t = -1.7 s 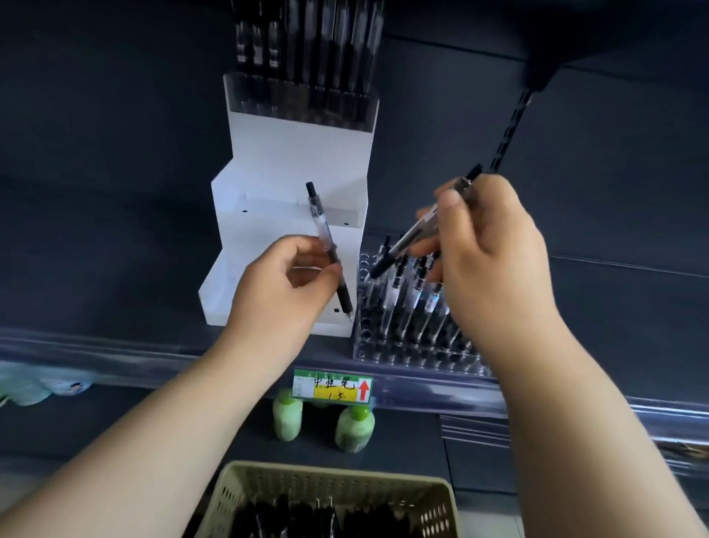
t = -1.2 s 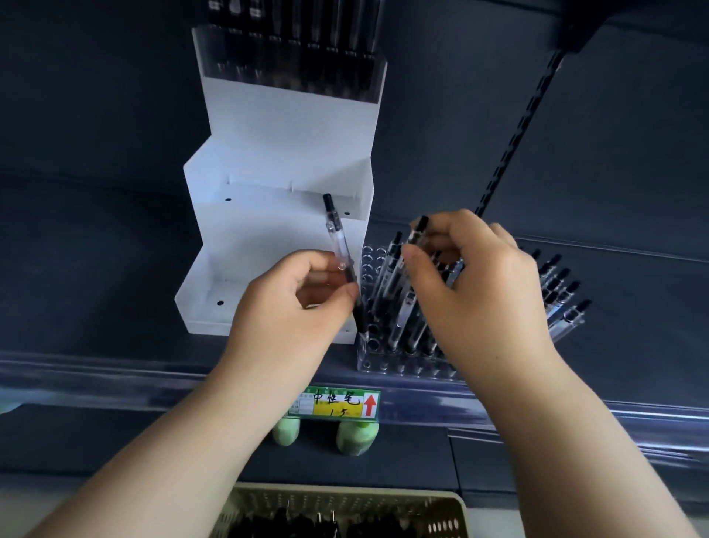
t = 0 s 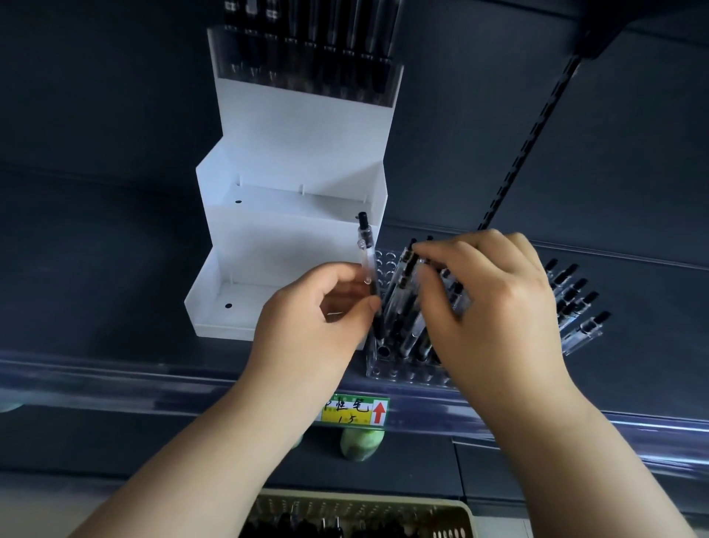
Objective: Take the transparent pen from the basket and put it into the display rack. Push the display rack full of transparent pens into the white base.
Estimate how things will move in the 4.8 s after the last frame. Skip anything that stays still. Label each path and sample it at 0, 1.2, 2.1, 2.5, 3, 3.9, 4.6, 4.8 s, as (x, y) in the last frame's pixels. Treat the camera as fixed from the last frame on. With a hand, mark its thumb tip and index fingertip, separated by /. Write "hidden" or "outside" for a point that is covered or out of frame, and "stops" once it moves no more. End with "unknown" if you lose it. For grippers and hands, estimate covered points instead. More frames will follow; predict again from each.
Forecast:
clear rack of transparent pens: (438, 322) (438, 322) (461, 324) (498, 311) (448, 245) (309, 111) (305, 139) (306, 143)
left hand: (383, 299)/(388, 280) (385, 334)/(370, 312) (406, 360)/(363, 371) (430, 355)/(381, 358) (361, 287)/(295, 303) (221, 145)/(159, 153) (239, 170)/(213, 160) (239, 176)/(220, 158)
right hand: (433, 260)/(421, 244) (622, 274)/(588, 263) (493, 372)/(515, 361) (545, 379)/(585, 383) (500, 334)/(528, 325) (342, 178)/(391, 194) (337, 189)/(365, 191) (342, 195)/(364, 170)

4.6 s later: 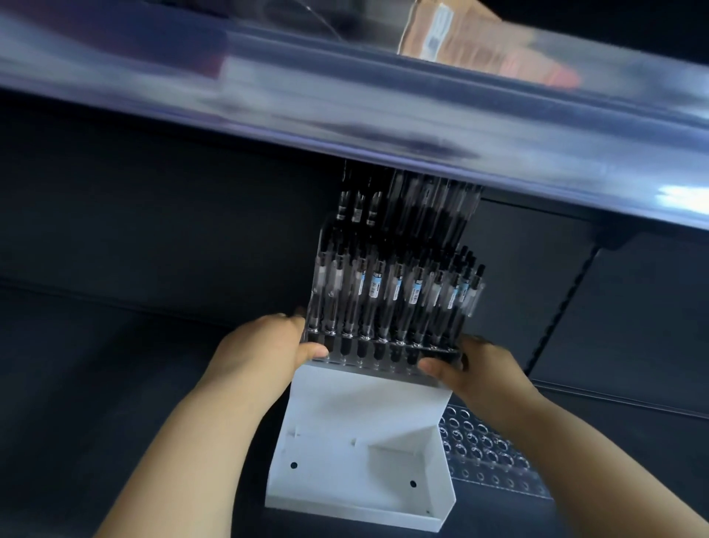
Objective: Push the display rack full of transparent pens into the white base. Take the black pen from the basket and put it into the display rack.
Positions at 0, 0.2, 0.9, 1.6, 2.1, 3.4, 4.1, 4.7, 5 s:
clear perforated pen rack: (487, 451) (487, 451) (487, 451) (487, 451) (505, 451) outside stops
left hand: (327, 334)/(300, 319) (327, 339)/(308, 319) (326, 343)/(315, 299) (386, 379)/(339, 390) (489, 455)/(477, 399) outside outside outside outside
right hand: (415, 355)/(442, 360) (418, 360)/(433, 335) (415, 365)/(432, 337) (521, 493)/(519, 458) (541, 487)/(538, 442) outside outside outside outside

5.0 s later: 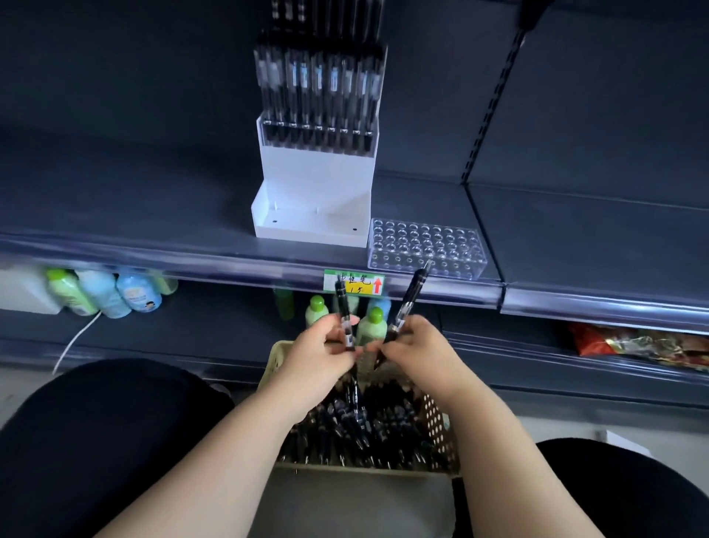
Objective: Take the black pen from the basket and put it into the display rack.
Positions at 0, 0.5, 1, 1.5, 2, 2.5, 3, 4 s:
black pen: (346, 322) (408, 192) (394, 173) (398, 178) (434, 181) (490, 206) (484, 215) (485, 212)
black pen: (402, 314) (503, 181) (499, 193) (484, 207) (487, 210) (488, 204) stops
left hand: (362, 353)/(363, 319) (415, 215)/(426, 191) (398, 200)/(402, 180) (403, 208)/(407, 186) (435, 210)/(441, 185) (484, 229)/(489, 218) (475, 236)/(469, 227) (303, 419)/(322, 411)
right hand: (377, 347)/(382, 332) (474, 201)/(478, 207) (486, 214)/(488, 209) (472, 227)/(475, 225) (480, 227)/(483, 218) (511, 230)/(504, 221) (499, 246)/(494, 235) (375, 444)/(370, 439)

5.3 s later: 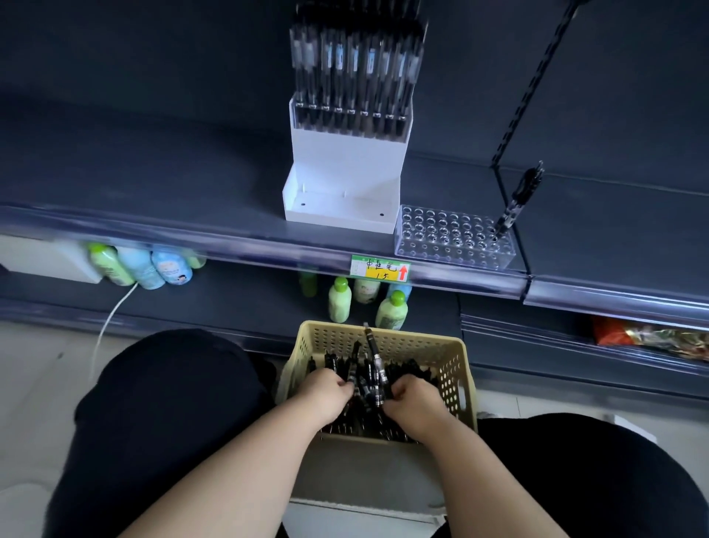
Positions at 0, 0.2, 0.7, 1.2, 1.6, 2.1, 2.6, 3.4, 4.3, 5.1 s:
black pen: (351, 375) (363, 354) (380, 232) (469, 180) (482, 174) (498, 172) (511, 181) (505, 197) (533, 216) (524, 215)
black pen: (377, 361) (397, 352) (511, 258) (560, 187) (532, 198) (515, 210) (510, 210) (516, 212) hidden hidden
left hand: (351, 381)/(344, 396) (362, 374)/(356, 376) (391, 274)/(387, 257) (472, 216)/(467, 201) (484, 212)/(487, 200) (497, 207)/(503, 192) (505, 216)/(515, 202) (498, 226)/(498, 212) (518, 244)/(515, 233) (513, 242)/(506, 236)
right hand: (385, 402)/(390, 393) (397, 393)/(400, 372) (472, 293)/(486, 279) (539, 203)/(540, 205) (520, 212)/(523, 215) (506, 218)/(514, 220) (498, 217)/(514, 222) (513, 225)/(515, 231) (529, 237)/(523, 237) (519, 246)/(519, 250)

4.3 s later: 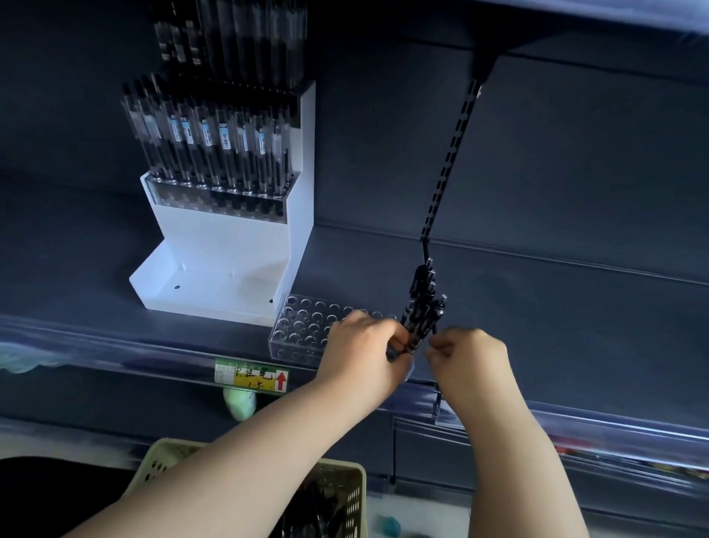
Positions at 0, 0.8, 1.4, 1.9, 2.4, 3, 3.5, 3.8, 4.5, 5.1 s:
black pen: (422, 325) (415, 320) (414, 323) (408, 328) (408, 328) (408, 328) (408, 328) (408, 328) hidden hidden
black pen: hidden hidden hidden hidden hidden hidden (225, 516) (209, 499) (243, 337) (304, 278)
black pen: hidden hidden hidden hidden hidden hidden hidden (239, 494) (381, 311) (406, 255)
left hand: (412, 356)/(410, 340) (410, 350)/(405, 340) (409, 348)/(400, 338) (300, 394)/(307, 368) (159, 525)/(189, 490) outside/(203, 524) (219, 535)/outside (208, 512)/(209, 498) (252, 347)/(251, 337) (311, 291)/(314, 264)
right hand: (432, 343)/(428, 339) (421, 354)/(424, 357) (433, 358)/(428, 355) (376, 404)/(379, 408) outside outside outside outside/(240, 510) (356, 307)/(358, 316) (415, 225)/(421, 229)

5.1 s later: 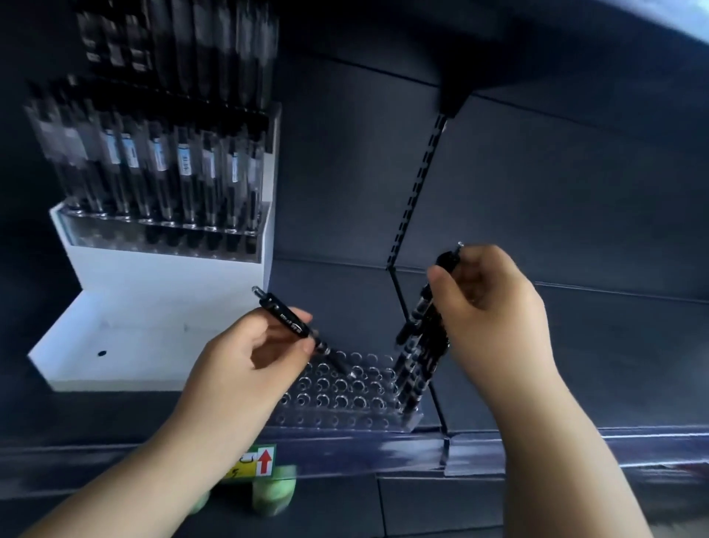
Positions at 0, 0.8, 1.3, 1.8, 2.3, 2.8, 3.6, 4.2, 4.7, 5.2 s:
black pen: (302, 332) (273, 324) (311, 326) (406, 321) (417, 325) (398, 339) hidden hidden hidden hidden
black pen: (428, 296) (400, 327) (398, 331) hidden hidden hidden hidden hidden hidden hidden
left hand: (310, 346)/(316, 314) (283, 339)/(283, 310) (317, 344)/(325, 318) (404, 337)/(410, 320) (408, 336)/(420, 321) (399, 350)/(394, 335) outside outside outside outside
right hand: (432, 262)/(441, 266) (412, 288)/(419, 266) (418, 294)/(409, 286) (448, 285)/(441, 272) (453, 288)/(442, 275) (448, 280)/(438, 269) outside outside outside outside

